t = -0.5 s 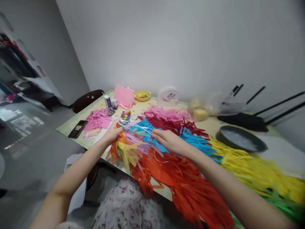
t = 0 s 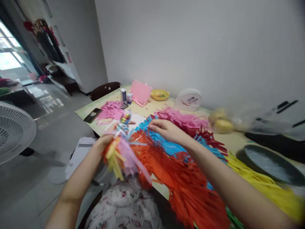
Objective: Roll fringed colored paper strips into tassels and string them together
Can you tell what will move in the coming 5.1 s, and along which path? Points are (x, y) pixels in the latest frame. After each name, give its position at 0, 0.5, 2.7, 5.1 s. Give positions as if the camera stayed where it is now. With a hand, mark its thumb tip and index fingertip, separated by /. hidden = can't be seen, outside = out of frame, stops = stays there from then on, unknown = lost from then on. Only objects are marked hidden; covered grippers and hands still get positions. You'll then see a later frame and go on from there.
multicolored paper tassel bundle: (120, 150) (120, 148) (130, 128) (130, 128)
white cardboard box with tassel picture: hidden hidden (85, 159) (139, 162)
right hand: (148, 126)/(150, 132) (132, 123)/(133, 128) (117, 154)/(116, 145) (151, 159)/(149, 162)

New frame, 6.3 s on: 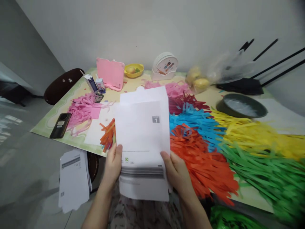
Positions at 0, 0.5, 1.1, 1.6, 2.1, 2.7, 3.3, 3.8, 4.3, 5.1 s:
white cardboard box with tassel picture: (143, 145) (143, 168) (143, 176) (145, 176) (143, 188) (140, 193) (138, 193) (140, 193) (141, 193) (143, 187)
left hand: (120, 143)/(124, 147) (126, 159)/(124, 150) (125, 152)/(120, 151) (124, 153)/(120, 156) (124, 159)/(129, 155) (134, 161)/(136, 161) (134, 161)/(131, 159) (138, 154)/(138, 153) (138, 158)/(143, 155) (70, 133)/(72, 132)
right hand: (161, 154)/(160, 165) (160, 152)/(167, 136) (164, 156)/(169, 155) (166, 156)/(170, 151) (165, 163)/(158, 160) (152, 167)/(143, 168) (147, 161)/(138, 162) (150, 158)/(142, 154) (149, 156)/(141, 150) (152, 160)/(148, 155)

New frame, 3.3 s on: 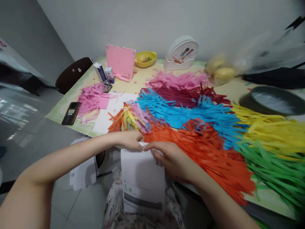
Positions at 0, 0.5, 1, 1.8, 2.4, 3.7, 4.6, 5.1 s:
white cardboard box with tassel picture: (143, 179) (146, 180) (147, 180) (149, 175) (145, 172) (134, 155) (135, 156) (135, 159)
left hand: (140, 150)/(138, 148) (145, 144)/(145, 143) (145, 147)/(150, 145) (79, 121)/(81, 120) (79, 115)/(81, 114) (133, 133)/(133, 131) (136, 136)/(135, 135) (143, 145)/(140, 140)
right hand: (154, 151)/(145, 152) (158, 149)/(149, 144) (157, 146)/(149, 141) (160, 150)/(156, 146) (158, 143)/(153, 138) (157, 143)/(154, 133) (157, 150)/(149, 140) (148, 150)/(148, 152)

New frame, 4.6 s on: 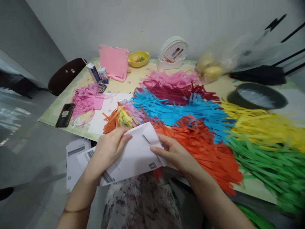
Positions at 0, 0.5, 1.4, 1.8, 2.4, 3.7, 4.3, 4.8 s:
white cardboard box with tassel picture: (130, 155) (129, 158) (99, 171) (96, 163) (95, 164) stops
left hand: (129, 135)/(129, 134) (136, 143)/(134, 139) (100, 159)/(101, 164) (99, 149)/(99, 154) (99, 150)/(98, 153) (99, 150)/(98, 153) (99, 149)/(99, 152) (94, 154)/(96, 153)
right hand: (150, 147)/(143, 139) (142, 148)/(142, 150) (94, 126)/(90, 126) (99, 126)/(95, 125) (100, 132)/(96, 132) (100, 126)/(97, 126) (99, 127)/(96, 127) (93, 124)/(94, 117)

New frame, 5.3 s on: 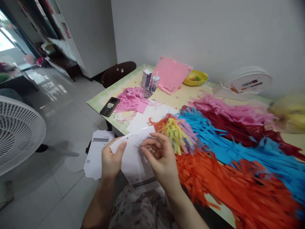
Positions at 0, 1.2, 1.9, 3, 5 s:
multicolored paper tassel bundle: (175, 132) (175, 132) (183, 142) (161, 153) hidden
white cardboard box with tassel picture: (137, 159) (127, 132) (139, 131) (148, 127) (180, 208)
left hand: (125, 141)/(125, 139) (121, 131)/(111, 125) (141, 140)/(135, 128) (147, 145)/(154, 137) (173, 203)/(182, 168)
right hand: (143, 148)/(150, 136) (155, 127)/(156, 117) (198, 165)/(185, 147) unknown

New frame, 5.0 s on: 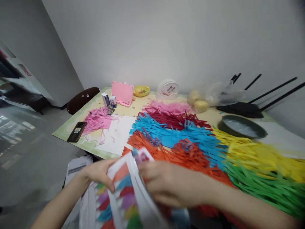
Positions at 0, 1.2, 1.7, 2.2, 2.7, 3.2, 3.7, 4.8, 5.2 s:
white cardboard box with tassel picture: (117, 200) (139, 169) (148, 185) (149, 191) (149, 192) (148, 194) (148, 200) (149, 199) (148, 197)
left hand: (113, 198)/(130, 169) (134, 164)/(127, 154) (133, 163)/(129, 152) (130, 162)/(134, 163) (134, 163)/(132, 160) (138, 162)/(138, 160) (146, 164)/(141, 166) (145, 167)/(148, 166) (145, 166)/(147, 171)
right hand: (152, 183)/(142, 184) (158, 138)/(160, 124) (165, 162)/(168, 156) (164, 166)/(167, 170) (164, 167)/(161, 166) (162, 168)/(156, 162) (160, 169)/(153, 163) (158, 168)/(151, 165) (158, 167)/(151, 166)

